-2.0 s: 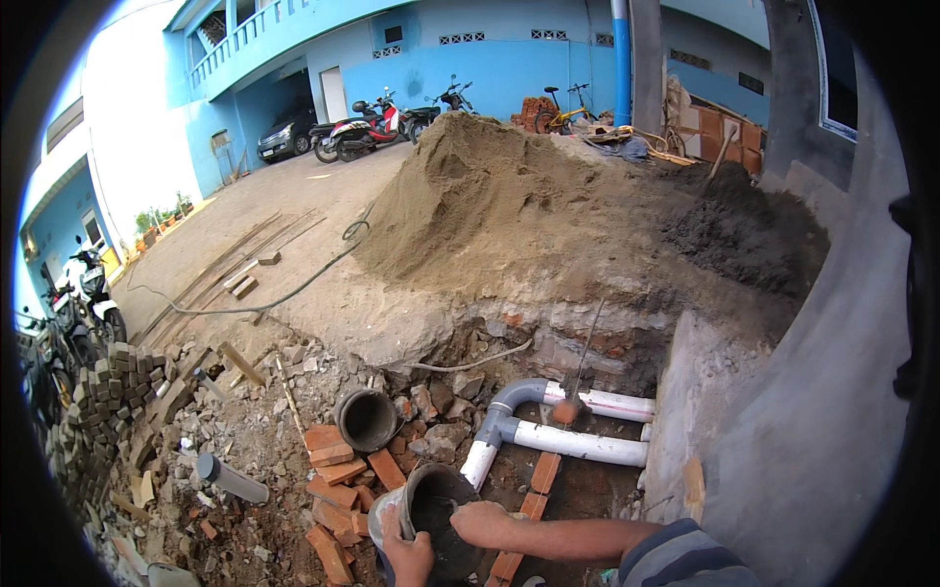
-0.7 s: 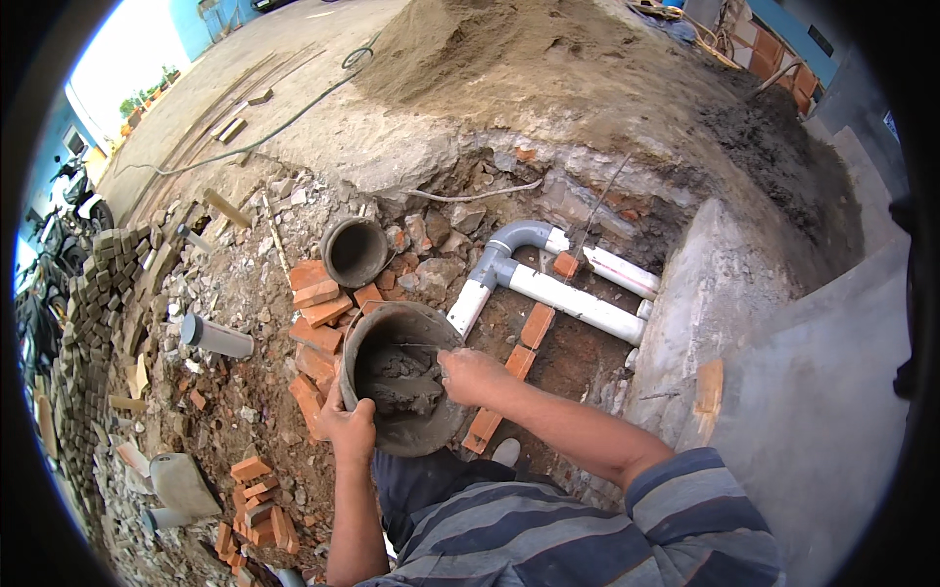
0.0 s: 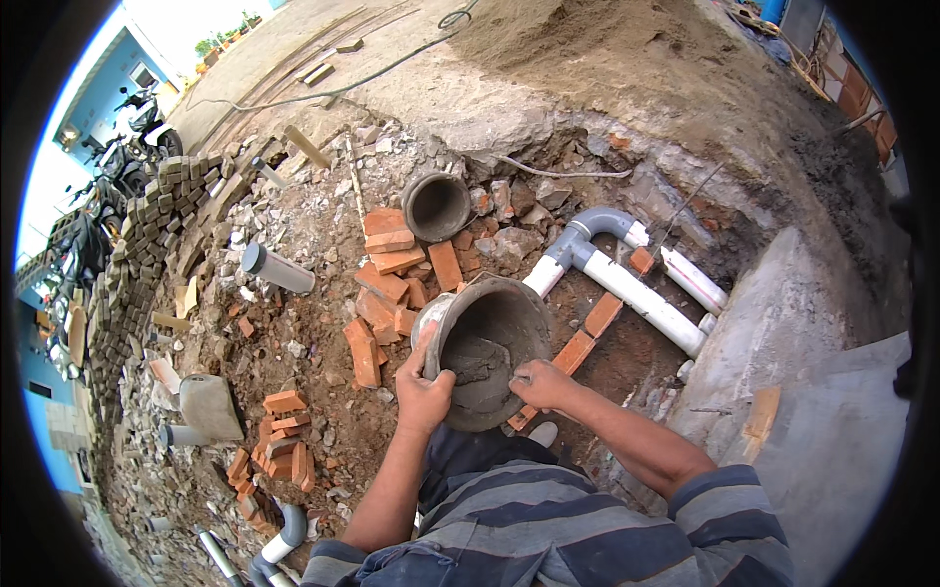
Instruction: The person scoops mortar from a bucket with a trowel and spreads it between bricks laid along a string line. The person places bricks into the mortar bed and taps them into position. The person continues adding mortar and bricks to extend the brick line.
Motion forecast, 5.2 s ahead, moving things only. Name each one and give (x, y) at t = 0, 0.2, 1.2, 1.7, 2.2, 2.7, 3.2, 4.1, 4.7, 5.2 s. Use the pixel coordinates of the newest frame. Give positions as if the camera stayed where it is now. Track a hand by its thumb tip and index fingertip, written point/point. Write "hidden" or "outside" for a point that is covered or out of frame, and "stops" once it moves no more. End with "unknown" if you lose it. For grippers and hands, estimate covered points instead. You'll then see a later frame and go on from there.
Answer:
mortar-coated white bucket: (486, 352) (473, 349) (492, 352) (465, 336) (460, 334) (492, 355) (474, 328) (489, 303) (498, 299) (508, 295)
wooden-handled trowel: (502, 367) (482, 372) (500, 368) (485, 346) (603, 268) (506, 378) (495, 345) (565, 340) (575, 352) (620, 371)
left hand: (445, 375)/(436, 328) (425, 368)/(419, 327) (445, 365)/(444, 322) (418, 356)/(417, 323) (414, 356)/(406, 320) (452, 377)/(439, 329) (428, 344)/(421, 311) (464, 309)/(459, 291) (472, 305)/(472, 283) (481, 303)/(480, 281)
right hand: (511, 385)/(518, 386) (494, 388)/(499, 394) (512, 381)/(521, 386) (506, 371)/(507, 365) (619, 321)/(613, 299) (513, 383)/(520, 381) (511, 360)/(516, 370) (562, 350)/(558, 350) (556, 356)/(569, 363) (608, 393)/(618, 387)

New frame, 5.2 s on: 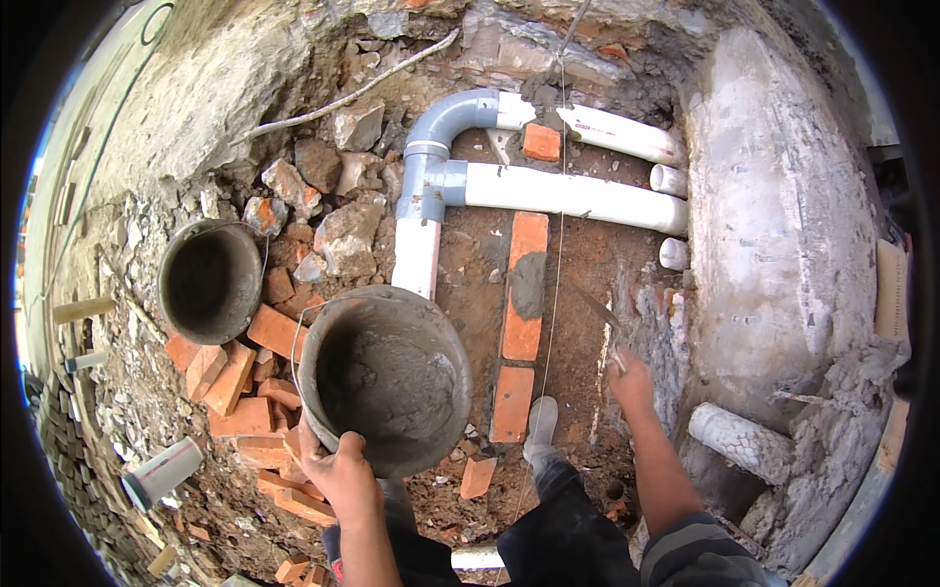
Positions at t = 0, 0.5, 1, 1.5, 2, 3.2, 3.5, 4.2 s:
mortar-coated white bucket: (385, 382) (410, 393) (418, 382) (419, 383) (404, 385) (445, 381) (439, 381) (444, 365)
wooden-handled trowel: (608, 326) (555, 291) (567, 295) (557, 308) (533, 286) (563, 359) (569, 387) (476, 410)
left hand: (355, 440)/(325, 397) (379, 445)/(353, 403) (386, 436)/(361, 394) (387, 434)/(361, 391) (374, 436)/(347, 394) (409, 424)/(386, 378) (414, 418)/(385, 370) (405, 415)/(376, 369)
right hand: (611, 368)/(618, 348) (574, 317)/(571, 313) (578, 312)/(581, 309) (573, 328)/(573, 323) (546, 287)/(547, 286) (573, 368)/(574, 372) (587, 428)/(593, 409) (492, 431)/(492, 423)

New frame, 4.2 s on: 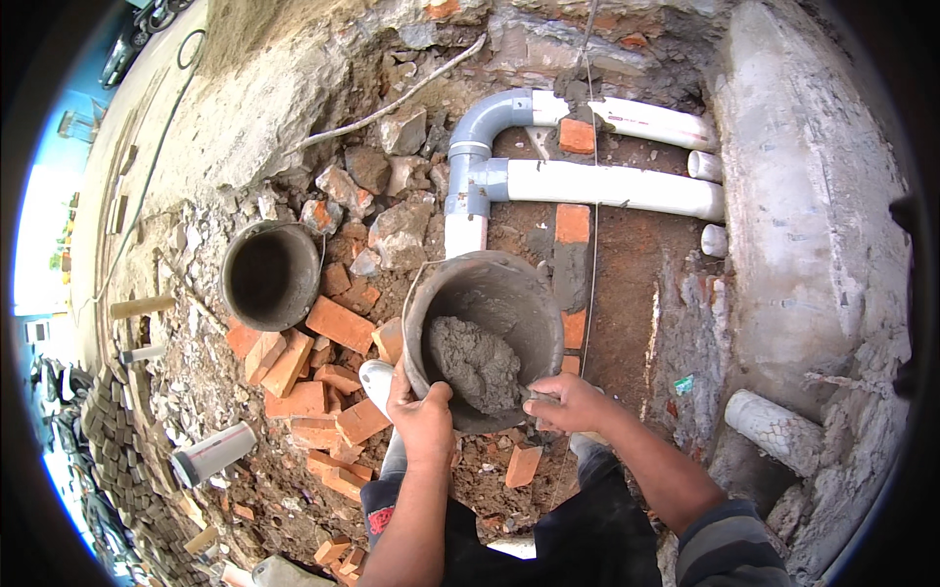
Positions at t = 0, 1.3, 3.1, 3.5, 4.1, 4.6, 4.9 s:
mortar-coated white bucket: (482, 342) (442, 351) (471, 371) (491, 367) (496, 365) (484, 367) (470, 363)
wooden-handled trowel: (514, 389) (585, 247) (592, 284) (575, 244) (607, 271) (595, 292) (623, 321)
left hand: (444, 387)/(420, 346) (407, 399)/(386, 359) (426, 416)/(411, 368) (446, 409)/(437, 365) (456, 404)/(443, 363) (445, 408)/(427, 368) (431, 409)/(412, 367)
right hand: (527, 408)/(530, 402) (579, 277)/(588, 262) (584, 276)/(585, 281) (560, 258)/(574, 250) (610, 307)/(617, 294) (606, 301)/(609, 300) (623, 318)/(617, 326)

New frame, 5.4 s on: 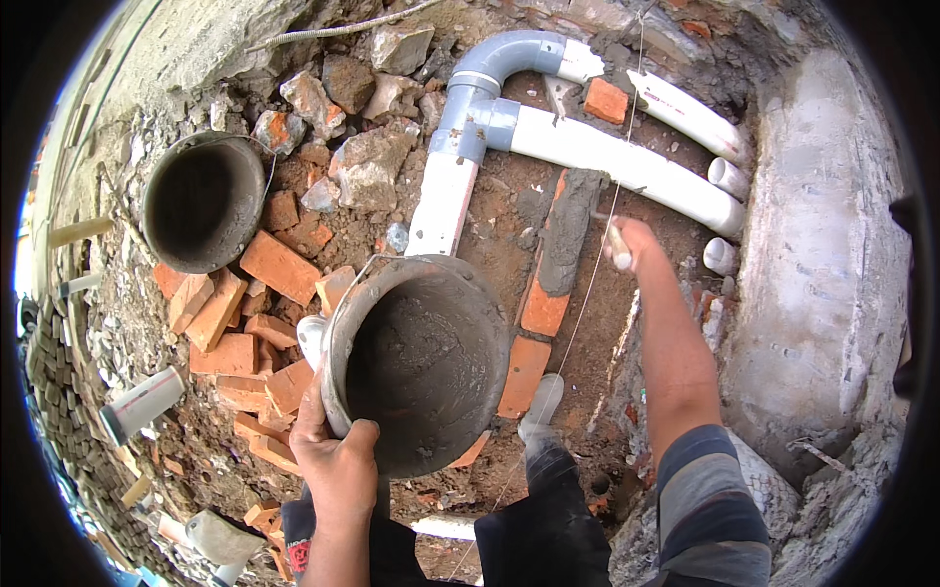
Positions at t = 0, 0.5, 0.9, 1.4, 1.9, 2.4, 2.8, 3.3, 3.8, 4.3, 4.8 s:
mortar-coated white bucket: (416, 367) (411, 350) (400, 365) (431, 350) (360, 340) (385, 342) (357, 334) (376, 338) (405, 350) (394, 343) (397, 336)
wooden-handled trowel: (609, 227) (656, 354) (494, 338) (457, 395) (555, 342) (545, 350) (565, 244) (566, 265) (543, 330) (517, 377) (450, 293)
left hand: (366, 428)/(340, 364) (372, 400)/(340, 342) (389, 421)/(374, 362) (379, 407)/(347, 343) (320, 398)/(290, 349) (331, 399)/(305, 348) (314, 394)/(286, 340) (329, 398)/(303, 339) (348, 402)/(321, 342) (349, 387)/(319, 333) (344, 397)/(312, 334)
right hand: (613, 223)/(605, 229) (650, 401)/(648, 382) (513, 365)/(518, 349) (479, 421)/(476, 397) (543, 380)/(551, 356) (531, 374)/(539, 358) (573, 253)/(580, 253) (566, 270)/(570, 285) (544, 344)/(541, 346) (542, 420)/(539, 386) (493, 382)/(475, 340)

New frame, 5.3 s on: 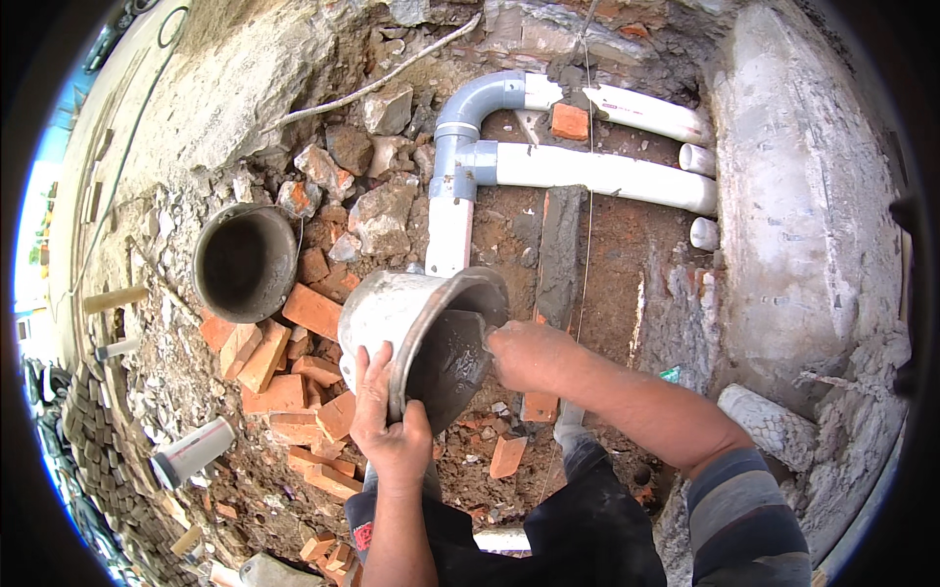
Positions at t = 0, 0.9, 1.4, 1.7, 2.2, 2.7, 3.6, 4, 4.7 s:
mortar-coated white bucket: (426, 345) (405, 333) (407, 341) (407, 337) (413, 344) (412, 339) (374, 345) (367, 338) (404, 340)
wooden-handled trowel: (479, 326) (484, 367) (566, 250) (578, 280) (558, 288) (568, 278) (554, 217) (555, 315) (633, 237)
left hand: (403, 405)/(396, 359) (369, 384)/(341, 348) (366, 395)/(341, 356) (369, 390)/(344, 351) (375, 395)/(353, 357) (373, 390)/(349, 351) (350, 391)/(326, 356) (346, 387)/(322, 349) (362, 391)/(342, 350)
right hand: (510, 364)/(503, 345) (519, 396)/(502, 385) (549, 264)/(558, 257) (562, 288)/(580, 278) (551, 309)/(571, 289) (558, 287)/(561, 286) (569, 235)/(571, 233) (562, 314)/(567, 309) (637, 268)/(636, 267)

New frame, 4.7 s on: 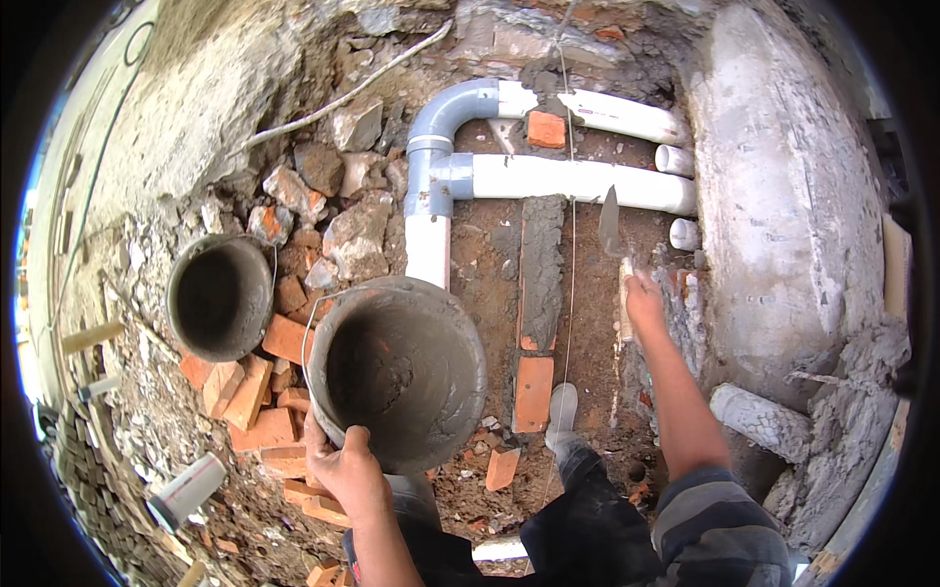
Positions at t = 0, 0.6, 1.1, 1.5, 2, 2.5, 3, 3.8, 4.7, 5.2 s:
mortar-coated white bucket: (397, 376) (452, 387) (479, 412) (556, 489) outside hidden hidden outside outside (153, 549)
wooden-handled trowel: (617, 247) (571, 320) (636, 387) (570, 475) outside outside hidden outside (581, 471) (618, 411)
left hand: (359, 433)/(333, 392) (403, 435)/(383, 392) (427, 460)/(405, 426) (456, 569)/(403, 540) unknown
right hand: (623, 277)/(621, 276) (576, 319)/(572, 329) (639, 439)/(633, 422) (610, 524)/(590, 481) outside/(608, 574) outside outside outside/(544, 580) (633, 491)/(614, 476) (628, 436)/(619, 422)

